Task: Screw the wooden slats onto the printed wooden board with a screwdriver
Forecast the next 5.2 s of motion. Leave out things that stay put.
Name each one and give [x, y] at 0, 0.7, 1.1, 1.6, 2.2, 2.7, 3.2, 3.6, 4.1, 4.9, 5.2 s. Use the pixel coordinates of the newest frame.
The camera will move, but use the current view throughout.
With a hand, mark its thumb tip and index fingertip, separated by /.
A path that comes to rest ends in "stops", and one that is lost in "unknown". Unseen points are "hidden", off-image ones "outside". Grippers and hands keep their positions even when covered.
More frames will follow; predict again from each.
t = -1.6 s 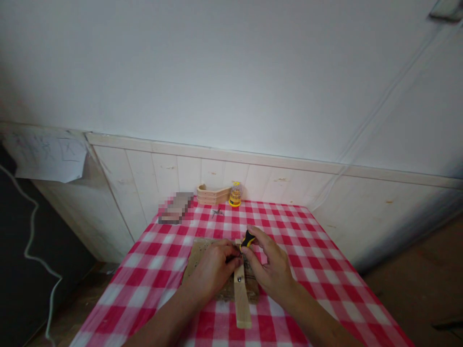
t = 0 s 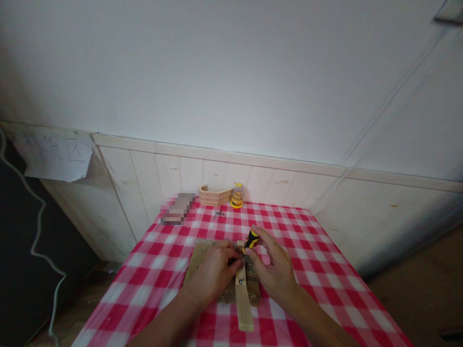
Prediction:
left hand: [243, 258]/[245, 267] [243, 258]/[244, 267] [242, 259]/[243, 267] [243, 258]/[244, 267] [240, 258]/[243, 267] [233, 258]/[243, 266] [237, 261]/[244, 270] [238, 259]/[244, 266] stops

